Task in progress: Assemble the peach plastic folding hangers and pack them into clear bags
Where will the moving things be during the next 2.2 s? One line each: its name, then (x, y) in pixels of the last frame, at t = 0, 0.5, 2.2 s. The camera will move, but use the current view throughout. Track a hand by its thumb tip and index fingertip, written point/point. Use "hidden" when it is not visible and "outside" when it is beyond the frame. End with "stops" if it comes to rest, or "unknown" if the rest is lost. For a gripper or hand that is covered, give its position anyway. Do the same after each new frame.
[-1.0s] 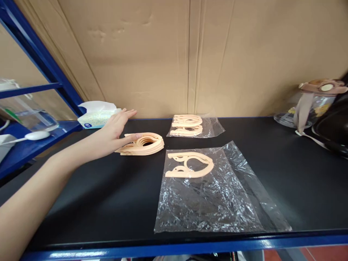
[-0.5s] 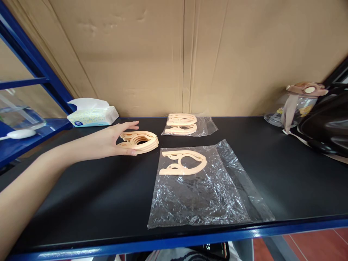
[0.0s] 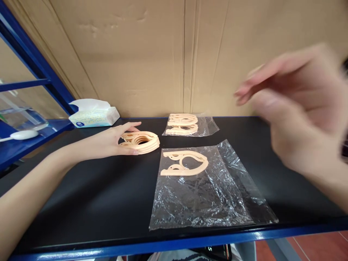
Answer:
peach plastic folding hanger: (139, 138) (182, 148) (214, 185)
clear plastic bag with a hanger inside: (206, 187) (206, 187) (204, 180)
left hand: (143, 146)/(140, 124) (185, 165)/(184, 123) (178, 209)/(187, 157)

